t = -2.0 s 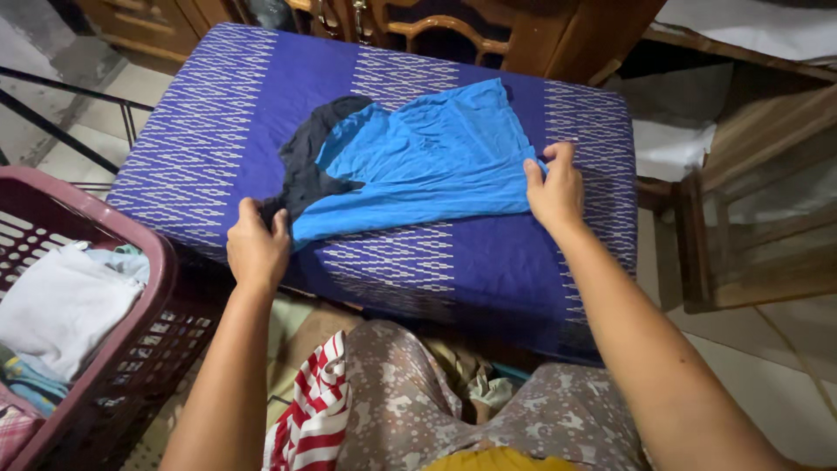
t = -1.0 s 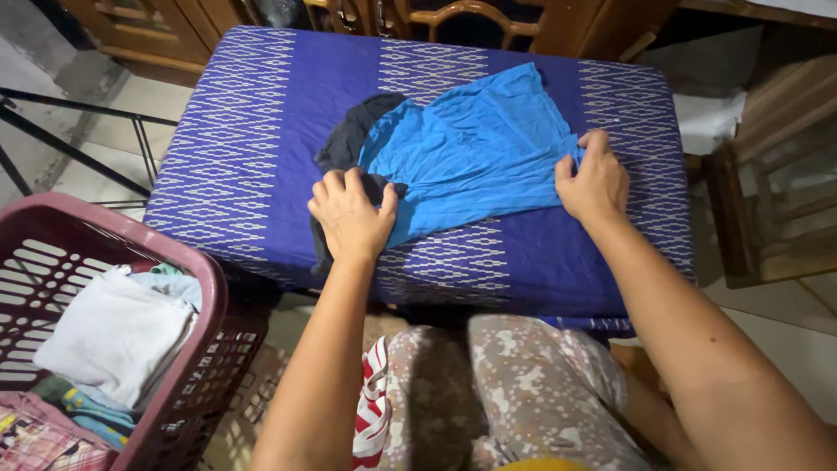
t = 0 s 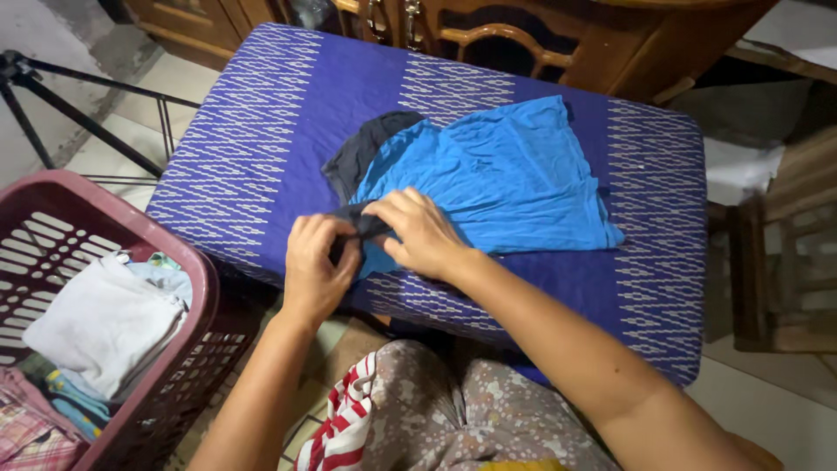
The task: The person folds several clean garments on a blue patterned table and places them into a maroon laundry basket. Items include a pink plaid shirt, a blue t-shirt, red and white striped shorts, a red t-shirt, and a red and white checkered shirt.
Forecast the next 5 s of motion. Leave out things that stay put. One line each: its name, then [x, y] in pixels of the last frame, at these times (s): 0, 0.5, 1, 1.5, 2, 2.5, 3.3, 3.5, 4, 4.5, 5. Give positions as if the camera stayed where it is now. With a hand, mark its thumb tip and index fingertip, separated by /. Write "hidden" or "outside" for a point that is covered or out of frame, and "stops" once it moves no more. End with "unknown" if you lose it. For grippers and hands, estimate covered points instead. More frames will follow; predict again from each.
blue t-shirt with dark sleeves: [464, 183] [465, 196] [476, 194] [476, 192] [461, 195] [461, 185] [453, 196] [453, 197] [464, 206] [474, 221] [484, 220]
left hand: [351, 244]/[349, 233] [330, 271]/[332, 260] [370, 254]/[353, 248] [319, 259]/[329, 237] [316, 186]/[308, 181] [344, 136]/[332, 138] [328, 125]/[316, 124] [334, 120]/[317, 108] [321, 208]/[315, 199] [348, 188]/[326, 179] [359, 243]/[352, 244]
right hand: [378, 241]/[364, 205] [426, 262]/[422, 257] [382, 259]/[401, 218] [402, 258]/[397, 250] [500, 166]/[501, 142] [503, 163]/[510, 133] [502, 168]/[510, 137] [532, 128]/[539, 110] [595, 155]/[593, 147] [538, 200]/[533, 194] [416, 242]/[395, 215]

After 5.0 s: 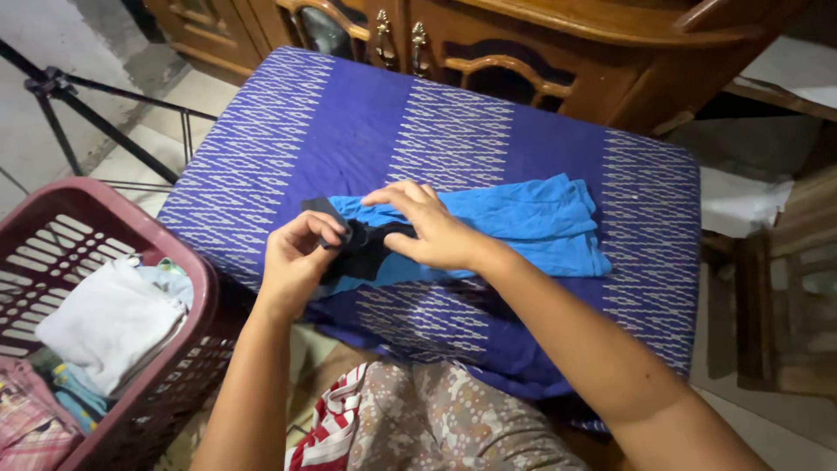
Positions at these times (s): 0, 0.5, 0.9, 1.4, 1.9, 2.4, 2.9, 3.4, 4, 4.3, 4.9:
blue t-shirt with dark sleeves: [460, 225] [472, 232] [461, 229] [433, 242] [443, 240] [468, 231] [407, 225] [360, 239] [366, 240] [369, 240] [382, 239]
left hand: [340, 242]/[333, 242] [336, 273]/[335, 266] [328, 259]/[328, 241] [313, 223]/[301, 208] [347, 242]/[337, 215] [466, 262]/[461, 221] [307, 212]/[364, 186] [288, 228]/[277, 208] [326, 212]/[312, 217] [332, 228]/[301, 214] [375, 222]/[360, 193]
right hand: [393, 243]/[374, 216] [391, 266]/[386, 243] [389, 251]/[394, 231] [438, 217]/[443, 207] [456, 223]/[465, 206] [556, 208]/[602, 191] [447, 167]/[453, 164] [407, 251]/[409, 225] [390, 264]/[410, 208] [388, 266]/[412, 208] [389, 266]/[420, 209]

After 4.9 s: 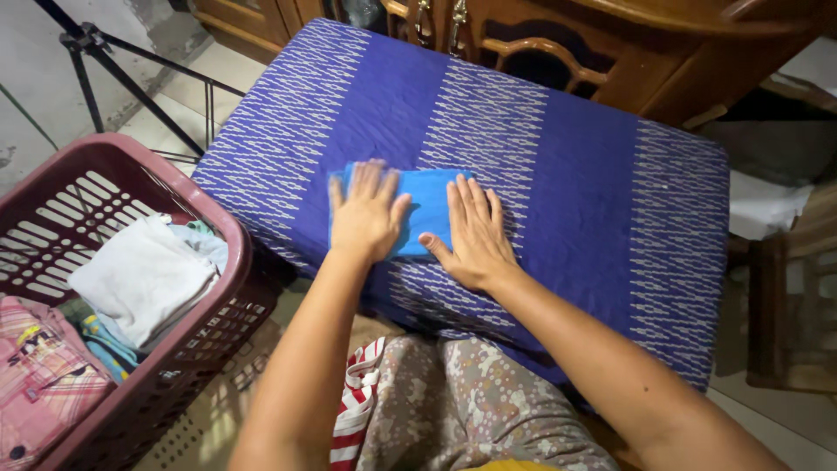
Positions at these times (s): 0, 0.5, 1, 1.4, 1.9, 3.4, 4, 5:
blue t-shirt with dark sleeves: [416, 209] [409, 203] [413, 204] [415, 205] [401, 193] [398, 200] [404, 198] [380, 217]
left hand: [410, 192]/[396, 163] [397, 225]/[392, 198] [342, 182]/[382, 182] [376, 241]/[367, 244] [375, 189]/[377, 174] [378, 248]/[363, 258] [370, 254]/[350, 262] [345, 251]/[302, 179]
right hand: [422, 236]/[455, 182] [433, 194]/[440, 188] unknown

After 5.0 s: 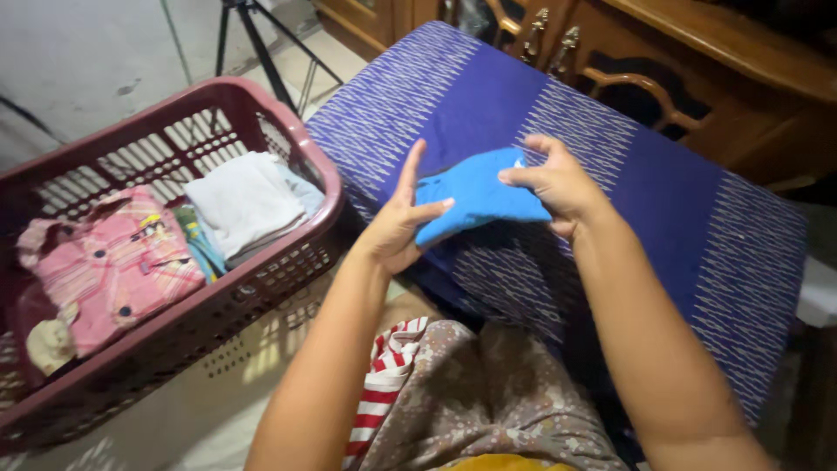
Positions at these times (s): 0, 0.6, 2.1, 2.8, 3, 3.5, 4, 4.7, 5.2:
blue t-shirt with dark sleeves: [477, 194] [185, 124] [236, 201] stops
red and white striped shorts: [386, 386] [386, 386] [352, 411] [436, 202] [521, 146] [519, 251] [541, 261] [479, 222] [523, 224]
left hand: [450, 209]/[424, 142] [182, 170]/[135, 106] [373, 377]/[367, 368] [468, 39]/[477, 53] [497, 30]/[506, 37] [534, 244]/[526, 234] [516, 202]/[513, 193] [538, 198]/[542, 155] [509, 186]/[495, 172]
right hand: [503, 178]/[516, 145] [237, 111]/[234, 61] [305, 219]/[298, 206] [550, 208]/[533, 193] [775, 122]/[795, 129] [594, 192]/[600, 183] [618, 221]/[626, 187] [594, 245]/[592, 203] [717, 229]/[709, 216]

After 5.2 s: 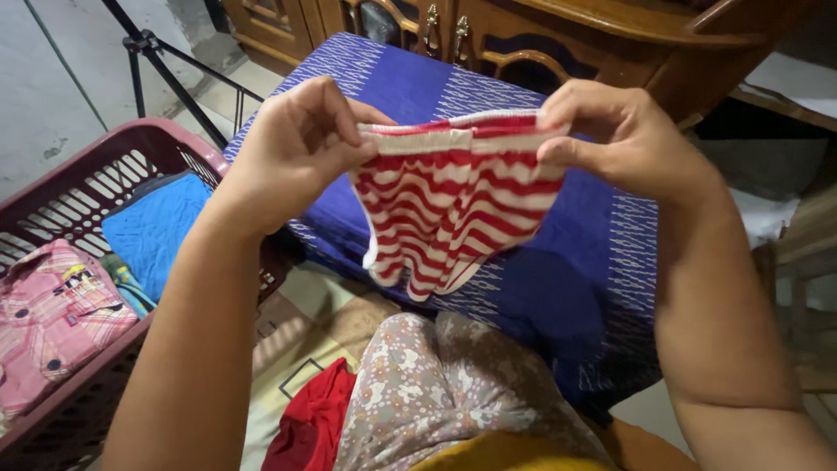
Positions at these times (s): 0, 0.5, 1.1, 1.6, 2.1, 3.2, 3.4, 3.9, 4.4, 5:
red and white striped shorts: [451, 203] [470, 210] [488, 195] [488, 76] [462, 206] [431, 199] [387, 164] [267, 141] [261, 137] [273, 146]
red t-shirt: [311, 421] [311, 421] [311, 421] [311, 421] [311, 421] [311, 421] [311, 421] [311, 421] [311, 421] [309, 455]
left hand: [371, 150]/[354, 140] [386, 152]/[374, 124] [455, 129]/[447, 101] [424, 73]/[445, 46] [432, 277]/[445, 267] [350, 149]/[350, 153] [268, 163]/[280, 168] [195, 164]/[205, 153] [219, 173]/[232, 158] [304, 398]/[279, 399]
right hand: [547, 155]/[544, 147] [528, 109]/[542, 103] [505, 142]/[528, 76] [520, 83]/[547, 81] [511, 268]/[505, 261] [428, 168]/[414, 176] [382, 113]/[370, 128] [282, 181]/[249, 158] [269, 208]/[244, 163] [234, 318]/[220, 309]

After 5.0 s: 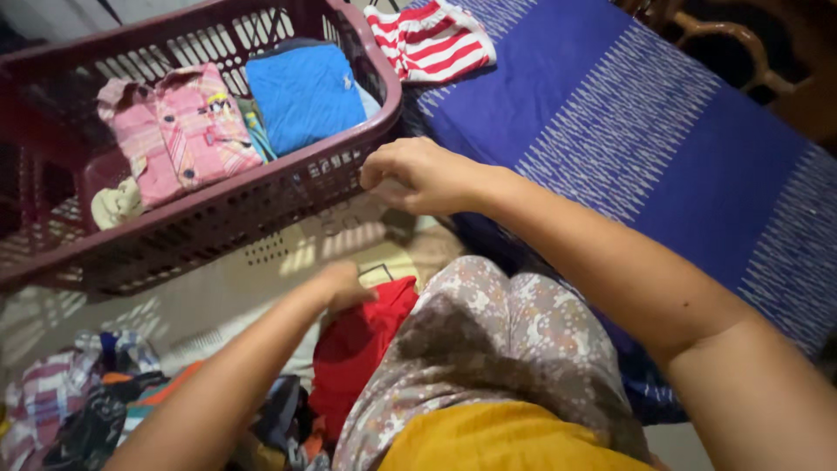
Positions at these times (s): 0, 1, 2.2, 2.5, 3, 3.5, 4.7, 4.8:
red t-shirt: [360, 347] [406, 188] [647, 186] [644, 185] [662, 172] [687, 160] [704, 149] [703, 152]
left hand: [377, 298]/[354, 290] [442, 115]/[442, 127] [600, 166]/[587, 160] [576, 198]/[572, 155] [554, 108]/[546, 110] [551, 19]/[553, 21] [581, 191]/[585, 136] [569, 178]/[572, 131]
right hand: [379, 199]/[369, 185] [436, 249]/[413, 200] [710, 188]/[717, 176] [676, 165]/[683, 155] [786, 162]/[797, 148] outside [733, 258]/[755, 249] [719, 271]/[744, 260]

